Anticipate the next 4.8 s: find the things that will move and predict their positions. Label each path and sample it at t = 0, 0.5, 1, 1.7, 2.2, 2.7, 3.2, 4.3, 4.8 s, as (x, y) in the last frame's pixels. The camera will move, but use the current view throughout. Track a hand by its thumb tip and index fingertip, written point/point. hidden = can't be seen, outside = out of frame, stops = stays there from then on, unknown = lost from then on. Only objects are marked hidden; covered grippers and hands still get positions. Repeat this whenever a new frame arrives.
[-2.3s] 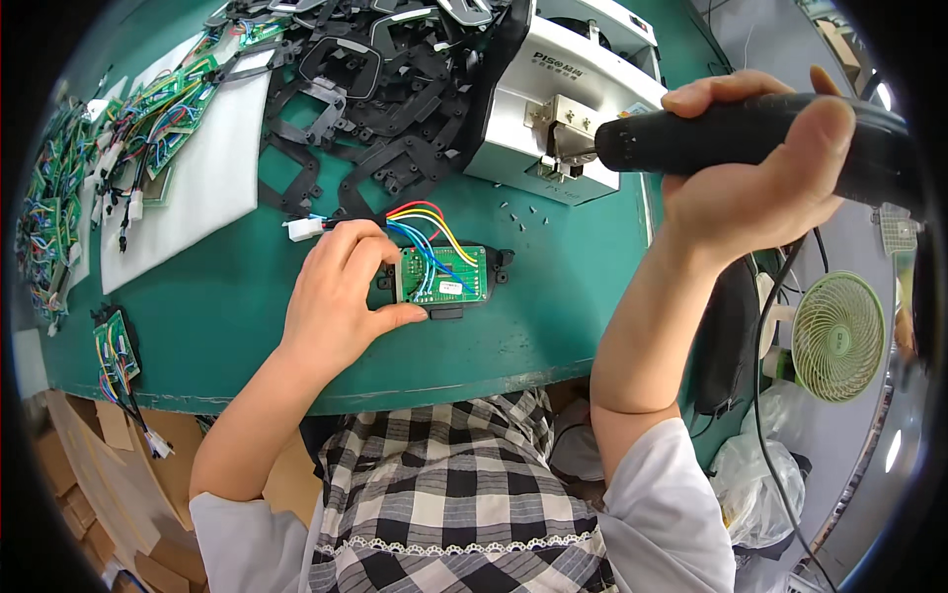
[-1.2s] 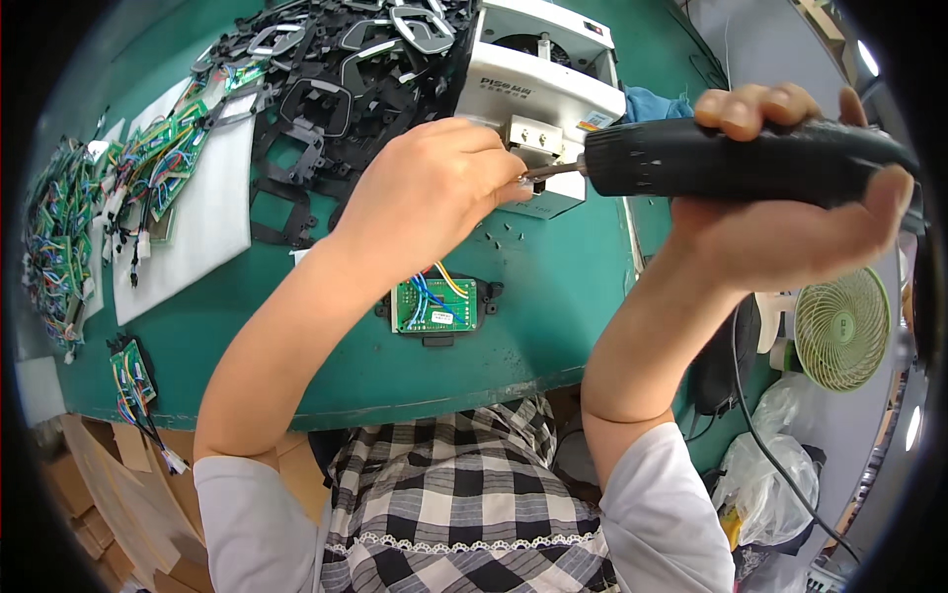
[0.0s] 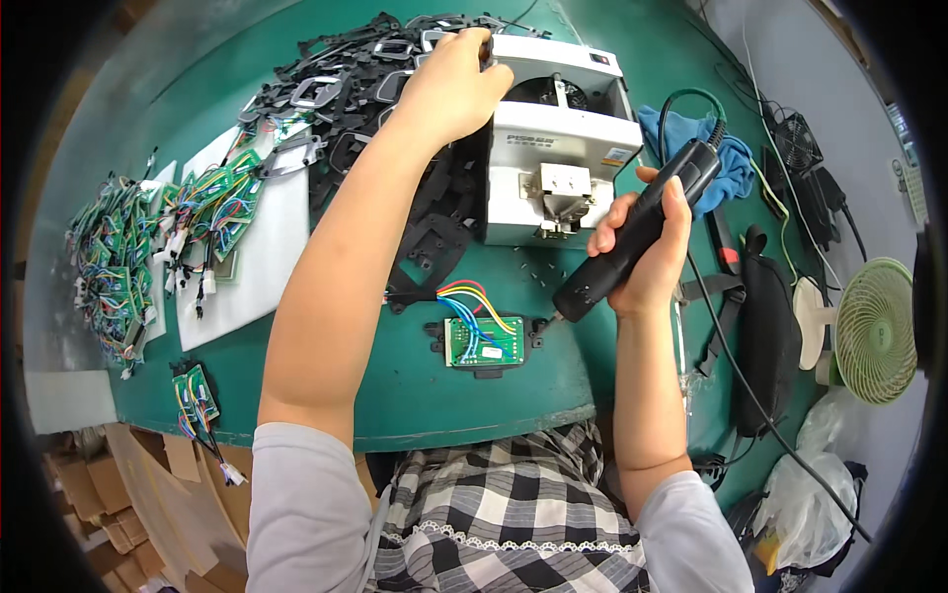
black electric screwdriver: (637, 233) (750, 196) (691, 167) (486, 228) (563, 236) (686, 164) (517, 293) (626, 288) (682, 278)
wired green circuit board on black bracket: (484, 342) (484, 342) (484, 341) (472, 345) (480, 344) (485, 345) (466, 354) (483, 348) (221, 377)
left hand: (506, 64)/(486, 44) (431, 260)/(397, 237) (468, 367)/(439, 328) (463, 362)/(444, 325) (464, 364)/(448, 323) (454, 354)/(444, 327) (455, 342)/(449, 321) (501, 364)/(501, 314) (243, 373)/(219, 370)
right hand: (680, 184)/(638, 173) (817, 180)/(769, 100) (700, 123)/(691, 76) (413, 269)/(456, 167) (546, 254)/(566, 131) (697, 119)/(700, 67) (480, 343)/(511, 187) (738, 242)/(622, 157) (754, 243)/(698, 193)

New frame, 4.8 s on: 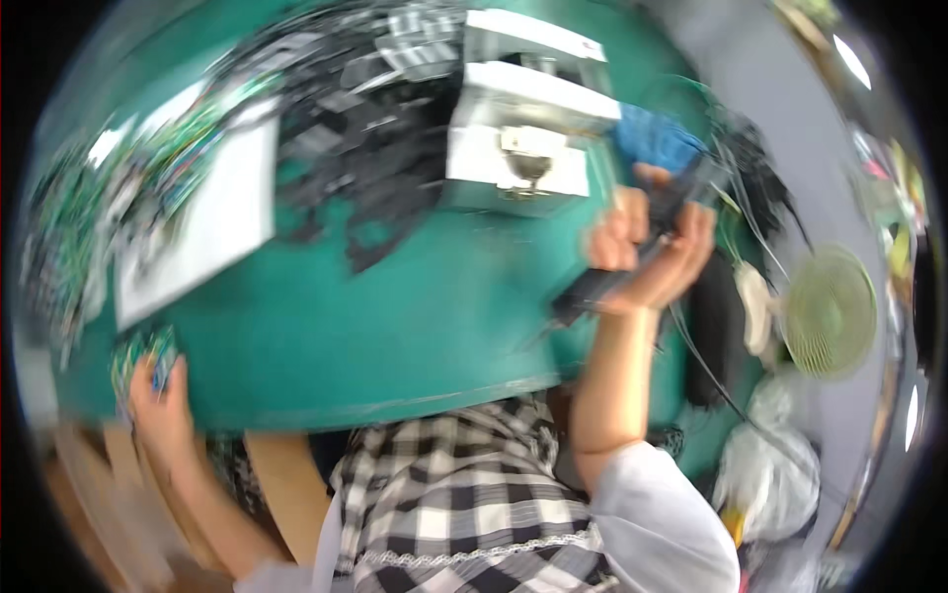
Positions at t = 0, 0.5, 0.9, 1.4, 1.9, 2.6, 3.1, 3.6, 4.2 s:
black electric screwdriver: (637, 245) (596, 244) (585, 230) (589, 238) (604, 255) (617, 255) (603, 256) stops
wired green circuit board on black bracket: (154, 360) hidden hidden hidden (157, 398) stops
black plastic bracket: hidden hidden hidden hidden (323, 94) (456, 314) (432, 316) stops
green circuit board with colored wires: hidden hidden hidden hidden hidden hidden (149, 160) (143, 137) (229, 238)
left hand: (176, 361)/(153, 359) (200, 271)/(170, 242) (306, 131)/(306, 92) (306, 136)/(306, 98) (318, 105)/(321, 90) (443, 327)/(423, 320) (158, 165)/(147, 123) (159, 148)/(129, 125) (250, 259)/(218, 223)
right hand: (706, 211)/(652, 165) (638, 212)/(598, 185) (621, 197)/(584, 176) (621, 199)/(589, 181) (655, 220)/(616, 188) (672, 226)/(629, 188) (659, 220)/(614, 185) (661, 224)/(613, 187) (659, 229)/(618, 195)

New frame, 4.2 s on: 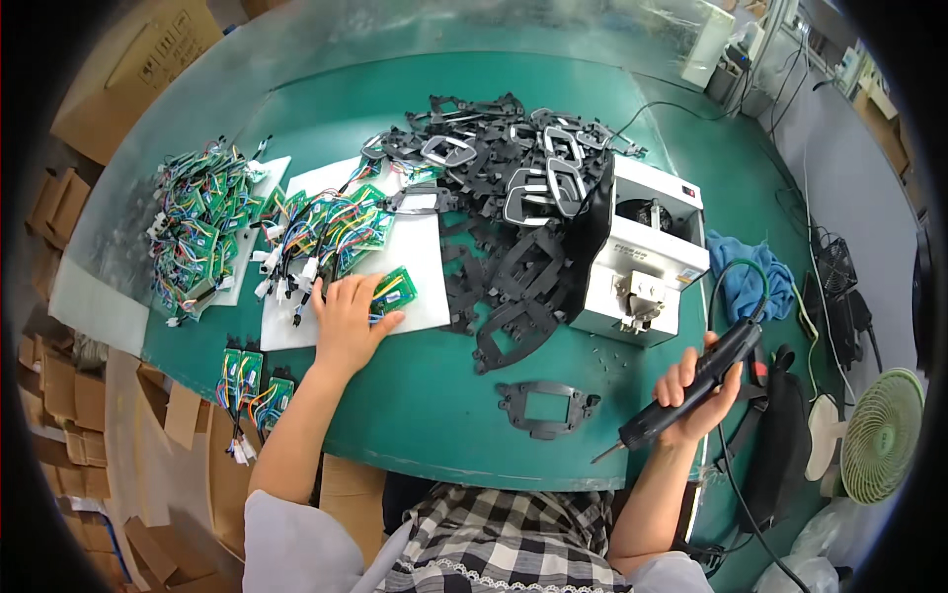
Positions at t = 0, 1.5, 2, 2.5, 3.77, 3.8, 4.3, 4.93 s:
black electric screwdriver: (690, 385) (717, 323) (686, 344) (670, 359) (676, 373) (675, 375) (712, 359) (710, 299)
green circuit board with colored wires: (385, 294) (529, 399) (548, 405) stops
left hand: (400, 316)/(378, 278) (520, 424)/(514, 378) (541, 435)/(542, 388) (541, 436)/(542, 389) (524, 427)/(526, 380) (524, 427)/(526, 379) (513, 433)/(525, 382) (514, 426)/(522, 388)
right hand: (741, 363)/(712, 330) (734, 311)/(722, 259) (676, 348)/(686, 289) (630, 384)/(651, 306) (664, 385)/(682, 319) (661, 387)/(681, 321) (747, 362)/(737, 292) (729, 277)/(722, 227)

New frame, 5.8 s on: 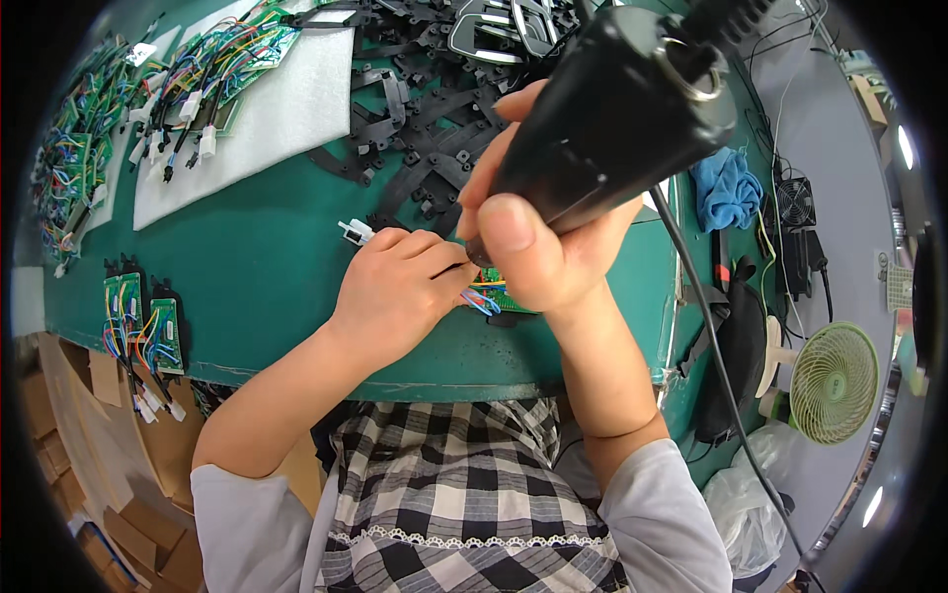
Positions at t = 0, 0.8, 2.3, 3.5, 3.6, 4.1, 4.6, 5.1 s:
black electric screwdriver: (600, 136) (780, 176) (614, 241) (692, 238) (686, 235) (693, 245) (701, 249) (695, 240)
black plastic bracket: (501, 291) (504, 287) (506, 292) (176, 276) stops
green circuit board with colored wires: (499, 289) (517, 285) (498, 296) (189, 278) stops
black plastic bracket: hidden hidden hidden hidden hidden (386, 113) (498, 303) (490, 300)
green circuit board with colored wires: hidden hidden hidden (246, 53) (246, 53) (246, 53) (246, 53) (265, 66)
left hand: (463, 296)/(469, 272) (456, 296)/(458, 269) (466, 286)/(466, 262) (273, 226)/(241, 199) (298, 212)/(275, 187) (386, 108)/(379, 90) (463, 332)/(488, 271) (276, 90)/(251, 63)
right hand: (470, 201)/(511, 90) (825, 146)/(796, 105) (640, 286)/(593, 139) (772, 234)/(732, 164) (768, 231)/(726, 161) (767, 245)/(730, 175) (773, 247)/(739, 179) (764, 235)/(729, 172)

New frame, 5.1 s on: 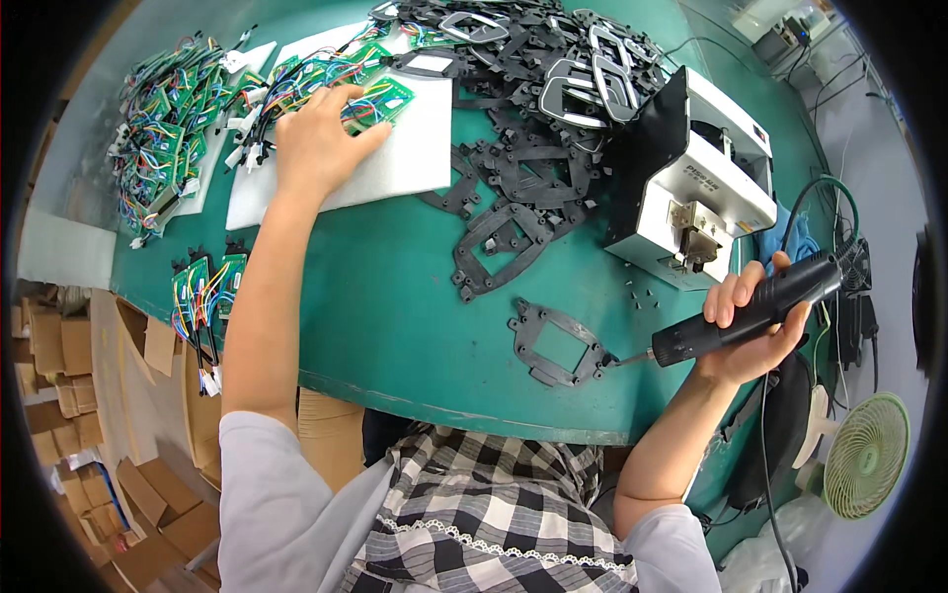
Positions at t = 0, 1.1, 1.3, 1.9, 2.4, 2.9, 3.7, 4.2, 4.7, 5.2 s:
black electric screwdriver: (747, 310) (804, 291) (788, 313) (758, 329) (742, 345) (837, 286) (751, 342) (741, 363) (831, 311) (801, 275)
black plastic bracket: (560, 345) (560, 345) (560, 345) (557, 348) (559, 346) (569, 342) (574, 331) stops
green circuit board with colored wires: (375, 105) (481, 203) (568, 329) (573, 349) (571, 349) (583, 342) (585, 335) stops
left hand: (380, 125)/(355, 94) (433, 234)/(431, 175) (496, 327)/(519, 270) (518, 359)/(545, 311) (519, 360)/(548, 311) (529, 365)/(551, 310) (532, 354)/(548, 303) (531, 357)/(540, 311) (529, 359)/(535, 317) (529, 337)/(537, 316)
right hand: (808, 308)/(783, 247) (858, 295)/(831, 218) (847, 323)/(822, 246) (760, 346)/(756, 258) (718, 385)/(728, 266) (884, 288)/(869, 219) (762, 355)/(761, 271) (738, 392)/(744, 295) (883, 327)/(868, 247) (854, 274)/(823, 198)

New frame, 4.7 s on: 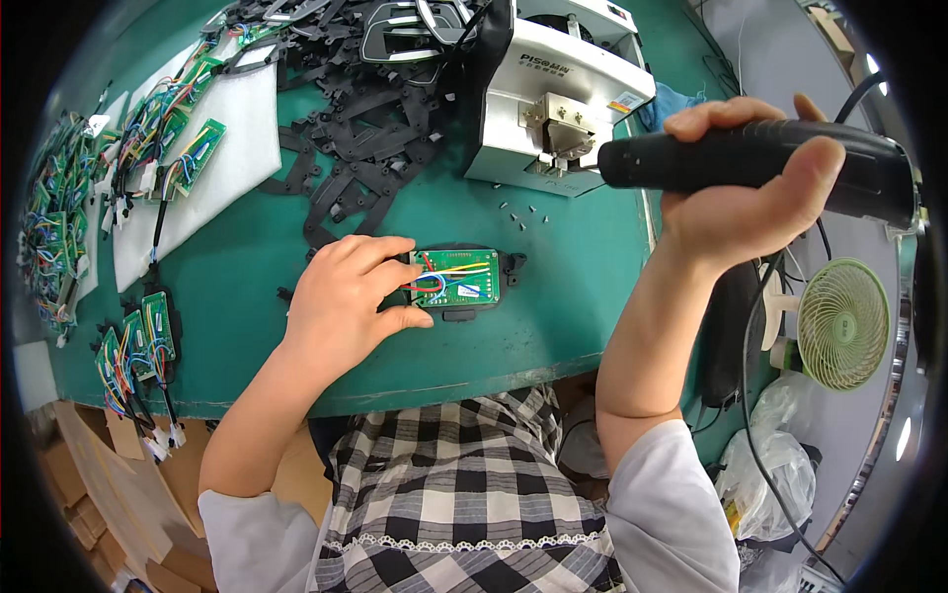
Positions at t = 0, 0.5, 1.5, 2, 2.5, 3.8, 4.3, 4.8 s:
black electric screwdriver: (752, 163) (691, 123) (553, 116) (718, 99) (483, 195) (443, 227) (694, 201) (634, 173)
black plastic bracket: (458, 280) (452, 279) (450, 279) (452, 281) (441, 285) (443, 291) (299, 300) (168, 318)
green circuit board with colored wires: (456, 277) (449, 278) (445, 279) (449, 280) (435, 284) (438, 290) (295, 298) (167, 320)
left hand: (418, 320)/(408, 275) (411, 297)/(410, 273) (416, 291)/(412, 276) (404, 291)/(410, 274) (411, 286)/(412, 266) (419, 275)/(410, 270) (316, 320)/(278, 283) (294, 160)/(279, 146)
right hand: (834, 161)/(780, 85) (764, 90)/(697, 35) (567, 77)/(550, 23) (761, 52)/(718, 19) (456, 231)/(465, 97) (393, 311)/(419, 119) (797, 187)/(728, 115) (733, 143)/(657, 85)

